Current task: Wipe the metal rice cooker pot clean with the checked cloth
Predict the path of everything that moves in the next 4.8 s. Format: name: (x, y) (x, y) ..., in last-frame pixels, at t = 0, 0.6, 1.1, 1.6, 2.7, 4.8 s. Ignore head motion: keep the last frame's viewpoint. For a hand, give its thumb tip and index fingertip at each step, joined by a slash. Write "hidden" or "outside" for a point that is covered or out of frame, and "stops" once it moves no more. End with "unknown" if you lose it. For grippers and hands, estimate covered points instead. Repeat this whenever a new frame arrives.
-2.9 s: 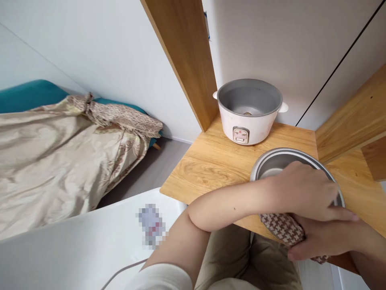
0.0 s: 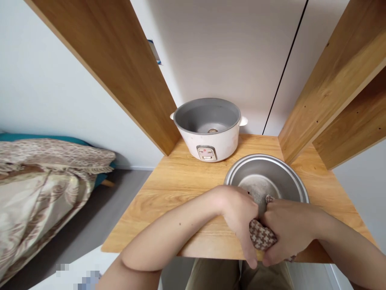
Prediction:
left hand: (253, 270)/(241, 236) (253, 266)/(243, 234) stops

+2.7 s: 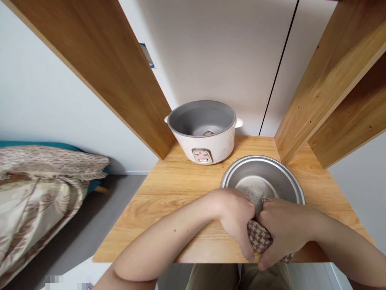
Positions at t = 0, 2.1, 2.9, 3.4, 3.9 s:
right hand: (261, 275)/(270, 244) (259, 272)/(270, 244) (259, 272)/(268, 241) (259, 273)/(263, 251) unknown

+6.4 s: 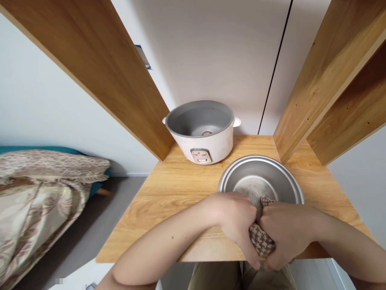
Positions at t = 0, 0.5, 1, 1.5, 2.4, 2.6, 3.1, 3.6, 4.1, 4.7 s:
metal inner pot: (261, 195) (262, 188) (272, 213) (270, 191) (257, 196) (261, 191) stops
brown and white checked cloth: (262, 238) (271, 216) (310, 189) outside (278, 173) (286, 167) stops
left hand: (258, 275)/(240, 240) (259, 250)/(253, 225) (271, 201)/(261, 178) (260, 161)/(256, 168) (258, 170)/(255, 180) (259, 169)/(255, 181) stops
right hand: (268, 270)/(268, 252) (271, 231)/(273, 233) (314, 194)/(319, 206) (361, 172)/(348, 173) (267, 184)/(272, 178) (277, 171)/(280, 179) (276, 179)/(278, 183) stops

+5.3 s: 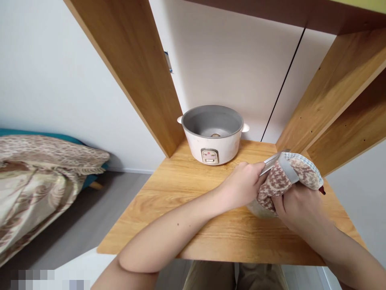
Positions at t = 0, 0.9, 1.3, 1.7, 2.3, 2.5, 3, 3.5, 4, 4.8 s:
brown and white checked cloth: (288, 176) (288, 176) (289, 173) (291, 170) (290, 172) (291, 170) stops
right hand: (278, 186)/(282, 191) (278, 187)/(281, 193) (282, 185)/(282, 192) (286, 182)/(284, 188) stops

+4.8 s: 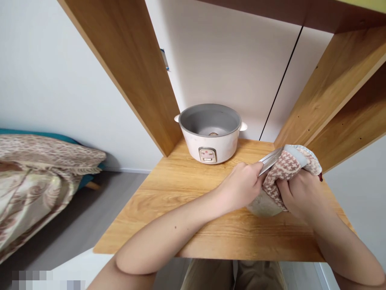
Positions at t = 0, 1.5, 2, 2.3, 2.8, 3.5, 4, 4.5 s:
left hand: (262, 173)/(263, 183) (263, 173)/(261, 183) (263, 174)/(262, 183) (262, 172)/(261, 182) (263, 173)/(263, 183) (268, 176)/(278, 167) (266, 183)/(280, 176) (268, 184)/(279, 177)

